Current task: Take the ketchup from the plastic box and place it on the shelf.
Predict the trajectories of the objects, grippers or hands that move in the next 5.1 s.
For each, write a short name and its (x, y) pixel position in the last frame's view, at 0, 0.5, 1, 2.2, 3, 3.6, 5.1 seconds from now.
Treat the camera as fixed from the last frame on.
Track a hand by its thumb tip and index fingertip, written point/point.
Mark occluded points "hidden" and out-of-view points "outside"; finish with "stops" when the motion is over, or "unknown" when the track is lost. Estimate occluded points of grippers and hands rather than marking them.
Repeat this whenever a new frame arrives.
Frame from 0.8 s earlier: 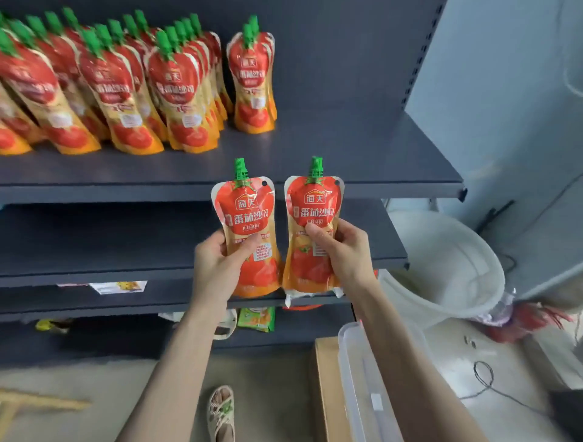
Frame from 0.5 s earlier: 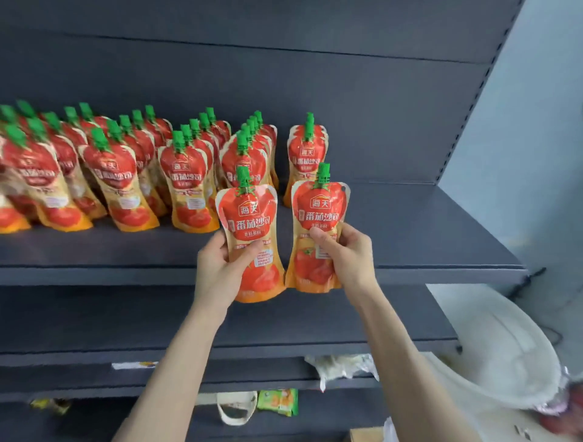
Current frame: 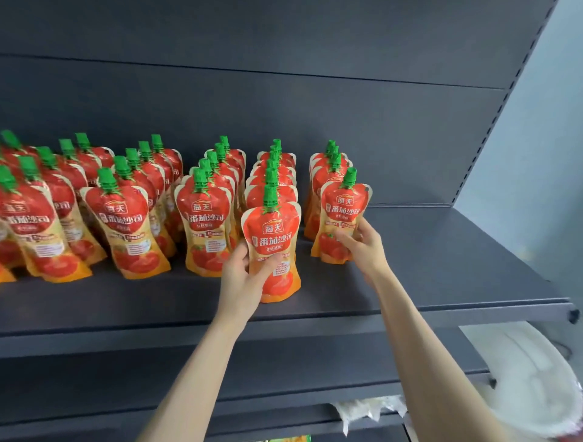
red ketchup pouch with green cap: (272, 249) (278, 248) (276, 246) (334, 227) (334, 222) stops
red ketchup pouch with green cap: (271, 199) (271, 199) (271, 199) (271, 224) (272, 222) (273, 223) (276, 225)
left hand: (281, 252)/(271, 237) (284, 253)/(276, 237) (273, 258)/(264, 247) (288, 243)/(249, 224) (292, 240)/(251, 224) (292, 242)/(253, 230) (223, 248)/(188, 222)
right hand: (335, 229)/(338, 218) (331, 228)/(338, 218) (331, 226)/(345, 216) (332, 249)/(342, 233) (333, 243)/(344, 227) (333, 241)/(344, 224) (259, 245)/(285, 224)

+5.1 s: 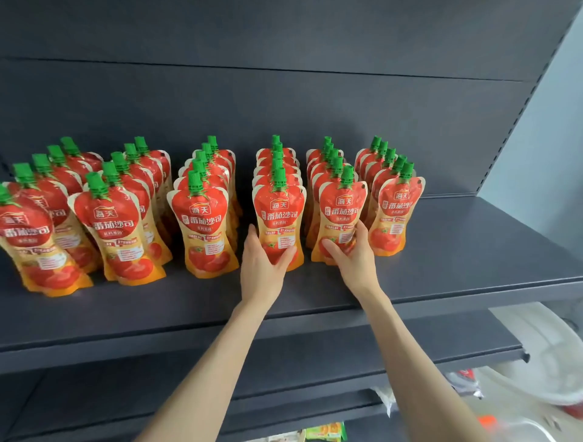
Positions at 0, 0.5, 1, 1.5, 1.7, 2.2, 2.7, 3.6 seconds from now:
left hand: (294, 244)/(254, 221) (292, 245)/(262, 228) (292, 246)/(264, 229) (282, 258)/(250, 237) (239, 271)/(227, 258) (156, 263)/(98, 247) (150, 251)/(97, 232) (141, 256)/(118, 243)
right hand: (325, 239)/(346, 219) (321, 239)/(340, 218) (322, 238)/(343, 219) (328, 247)/(350, 230) (300, 252)/(307, 245) (199, 251)/(241, 221) (192, 247)/(228, 220) (202, 250)/(217, 235)

